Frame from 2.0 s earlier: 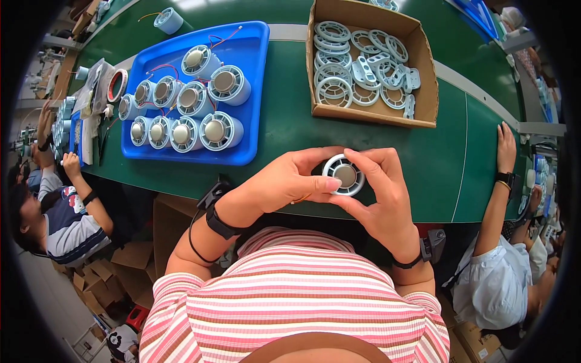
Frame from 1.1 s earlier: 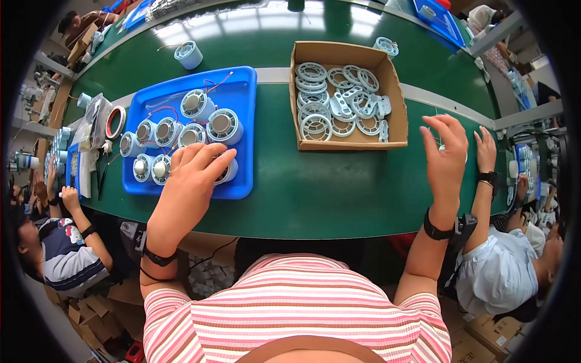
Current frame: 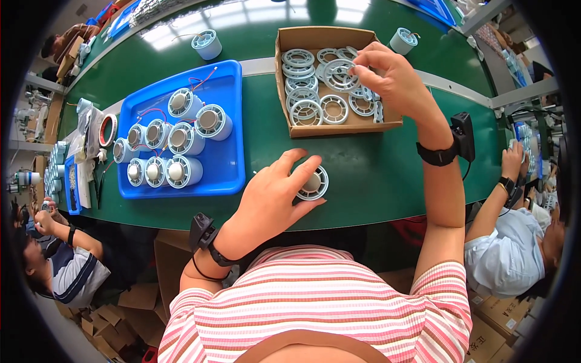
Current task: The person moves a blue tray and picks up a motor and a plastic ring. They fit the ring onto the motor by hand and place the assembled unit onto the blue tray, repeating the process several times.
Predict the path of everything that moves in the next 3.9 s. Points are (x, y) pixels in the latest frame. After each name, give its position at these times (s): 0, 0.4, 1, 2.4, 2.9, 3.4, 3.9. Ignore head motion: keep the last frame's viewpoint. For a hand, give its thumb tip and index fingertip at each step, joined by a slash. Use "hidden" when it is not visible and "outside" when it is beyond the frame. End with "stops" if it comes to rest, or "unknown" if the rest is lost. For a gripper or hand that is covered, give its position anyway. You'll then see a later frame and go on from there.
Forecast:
light blue cylindrical motor: (310, 181) (293, 177) (311, 189) (322, 188) (408, 146) (436, 126) (436, 126)
light blue cylindrical motor: (213, 123) (213, 123) (213, 123) (213, 123) (213, 123) (228, 118) (293, 188)
spoked plastic ring: (341, 75) (351, 177) (350, 175) (322, 187) (416, 144) (443, 124) (443, 124)
spoked plastic ring: (333, 110) (333, 110) (333, 110) (333, 110) (333, 110) (335, 111) (355, 185)
left hand: (316, 201)/(317, 160) (305, 193)/(297, 154) (316, 211)/(314, 167) (321, 196)/(326, 168) (243, 157)/(250, 119) (224, 142)/(228, 97) (294, 208)/(303, 168)
right hand: (358, 73)/(358, 72) (357, 188)/(356, 181) (347, 199)/(346, 167) (330, 208)/(317, 170) (407, 157)/(419, 129) (342, 97)/(345, 92) (358, 171)/(344, 164)

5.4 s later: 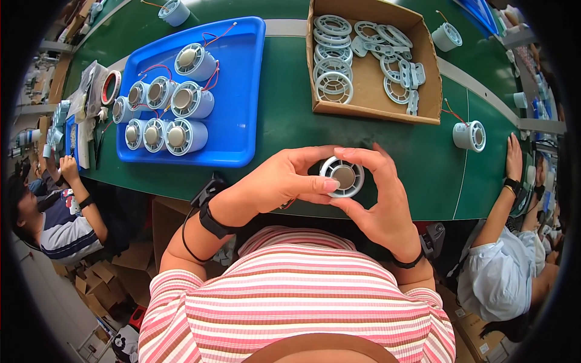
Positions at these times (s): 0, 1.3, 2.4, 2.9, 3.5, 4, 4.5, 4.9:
light blue cylindrical motor: (342, 176) hidden (468, 150) (468, 150) hidden hidden hidden hidden
light blue cylindrical motor: (192, 100) (226, 112) (315, 166) (323, 166) (335, 172) (341, 176) (340, 177) (460, 151)
light blue cylindrical motor: (185, 136) (185, 136) (185, 136) (185, 136) (185, 136) (185, 136) (185, 136) (201, 132)
spoked plastic ring: (343, 176) hidden (476, 151) (476, 151) hidden hidden hidden hidden
spoked plastic ring: (398, 89) (395, 85) (376, 161) (383, 159) (355, 178) (343, 176) (341, 177) (469, 152)
left hand: (336, 184)/(345, 153) (243, 118)/(223, 91) (310, 183)/(316, 133) (317, 189)/(328, 140) (332, 195)/(346, 148) (332, 194)/(345, 150) (338, 173)/(347, 150) (207, 156)/(216, 120)
right hand: (335, 200)/(345, 158) (393, 89)/(404, 90) (360, 181)/(377, 135) (369, 178)/(382, 136) (350, 195)/(376, 145) (342, 196)/(352, 149) (340, 189)/(340, 154) (449, 155)/(469, 137)

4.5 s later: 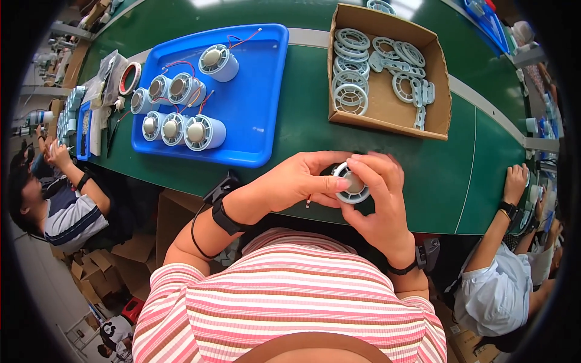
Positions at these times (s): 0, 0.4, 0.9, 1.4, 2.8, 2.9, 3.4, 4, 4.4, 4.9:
light blue cylindrical motor: (350, 182) (465, 167) (480, 164) (480, 164) hidden hidden hidden hidden hidden hidden
light blue cylindrical motor: (204, 132) (220, 129) (245, 125) (315, 176) (346, 185) (346, 186) (346, 187) (346, 188) (357, 186) (474, 164)
spoked plastic ring: (351, 182) (474, 167) (478, 166) (484, 165) hidden hidden hidden hidden hidden hidden
spoked plastic ring: (405, 87) (405, 87) (406, 85) (393, 173) (347, 185) (346, 186) (347, 187) (348, 188) (357, 188) (481, 165)
left hand: (348, 179)/(358, 159) (223, 153)/(237, 119) (232, 148)/(247, 105) (314, 195)/(331, 151) (340, 204)/(356, 165) (341, 205)/(358, 167) (337, 206)/(356, 169) (337, 199)/(355, 172) (335, 189)/(342, 155) (182, 142)/(178, 111)
right hand: (349, 196)/(351, 162) (455, 171)/(474, 154) (406, 91)/(413, 88) (396, 194)/(404, 179) (340, 205)/(354, 162) (342, 205)/(351, 162) (347, 207)/(347, 171) (349, 206)/(346, 174) (363, 199)/(357, 171) (471, 153)/(481, 136)

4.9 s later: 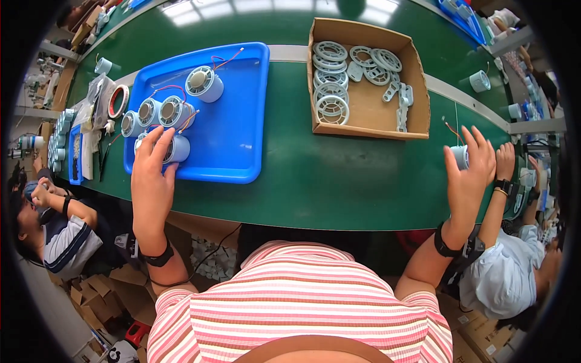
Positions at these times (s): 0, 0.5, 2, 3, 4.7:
light blue cylindrical motor: (172, 148) (238, 185) (341, 191) (341, 192) (457, 163)
light blue cylindrical motor: (204, 84) (204, 84) (204, 84) (204, 84) (305, 190)
spoked plastic ring: (331, 110) (334, 109) (343, 191) (342, 193) (465, 163)
spoked plastic ring: hidden hidden (330, 101) (330, 101) (358, 184)
left hand: (174, 164)/(169, 133) (238, 203)/(244, 167) (342, 213)/(346, 172) (339, 196)/(341, 168) (302, 207)/(306, 167)
right hand: (456, 147)/(463, 129) (348, 103)/(357, 94) (339, 210)/(350, 161) (344, 208)/(340, 176) (357, 202)/(358, 180)

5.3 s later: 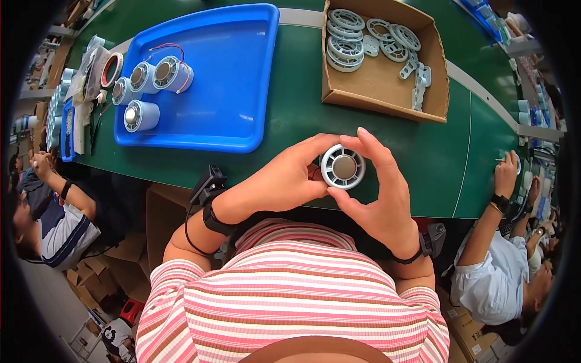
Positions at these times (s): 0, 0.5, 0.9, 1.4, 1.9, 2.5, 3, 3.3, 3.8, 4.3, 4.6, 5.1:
light blue cylindrical motor: (342, 167) (344, 169) (343, 170) (471, 154) (477, 155) stops
light blue cylindrical motor: (172, 74) (172, 74) (172, 74) (178, 76) (195, 76) (300, 152) (331, 158) (344, 160) (349, 172) (351, 175) (350, 176) (433, 147)
spoked plastic ring: (343, 167) (345, 169) (344, 170) (479, 154) (484, 156) stops
spoked plastic ring: hidden hidden hidden hidden (350, 22) (367, 153) (374, 154) (348, 162) (349, 173) (350, 177) (350, 179) (442, 149)
left hand: (331, 187)/(349, 142) (336, 187)/(350, 146) (339, 174)/(347, 142) (179, 65)/(173, 63) (211, 68)/(190, 59) (302, 173)/(318, 131) (323, 181)/(336, 131) (343, 180)/(349, 133) (346, 192)/(359, 151) (341, 197)/(356, 155) (350, 186)/(356, 152) (226, 108)/(220, 75)
right hand: (334, 187)/(357, 130) (336, 189)/(353, 144) (339, 184)/(344, 151) (467, 143)/(484, 128) (361, 32)/(362, 23) (376, 176)/(375, 157) (360, 175)/(387, 134) (348, 189)/(361, 135) (353, 197)/(354, 146) (356, 199)/(358, 153) (354, 200)/(358, 154) (432, 162)/(438, 133)

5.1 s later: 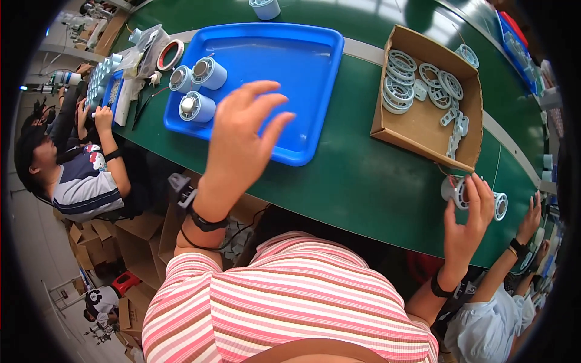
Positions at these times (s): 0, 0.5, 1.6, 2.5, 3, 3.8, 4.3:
light blue cylindrical motor: (457, 191) (476, 196) (476, 196) (476, 196) (476, 196) hidden hidden
light blue cylindrical motor: (209, 74) (239, 74) (353, 182) (377, 204) (379, 207) (500, 197) (504, 201)
light blue cylindrical motor: (196, 107) (196, 107) (196, 107) (196, 107) (196, 107) (204, 109) (286, 119)
spoked plastic ring: (464, 192) hidden (481, 202) (481, 202) hidden hidden hidden
spoked plastic ring: hidden hidden (399, 188) (378, 204) (380, 207) (507, 199) (509, 202)
left hand: (281, 122)/(281, 90) (236, 85)/(244, 54) (348, 200)/(366, 166) (369, 224)/(386, 188) (378, 211)/(387, 186) (205, 117)/(209, 89) (278, 131)/(289, 95)
right hand: (453, 203)/(463, 178) (487, 155)/(496, 133) (406, 195)/(412, 176) (377, 225)/(392, 180) (378, 228)/(389, 188) (502, 186)/(513, 173) (403, 84)/(407, 75)

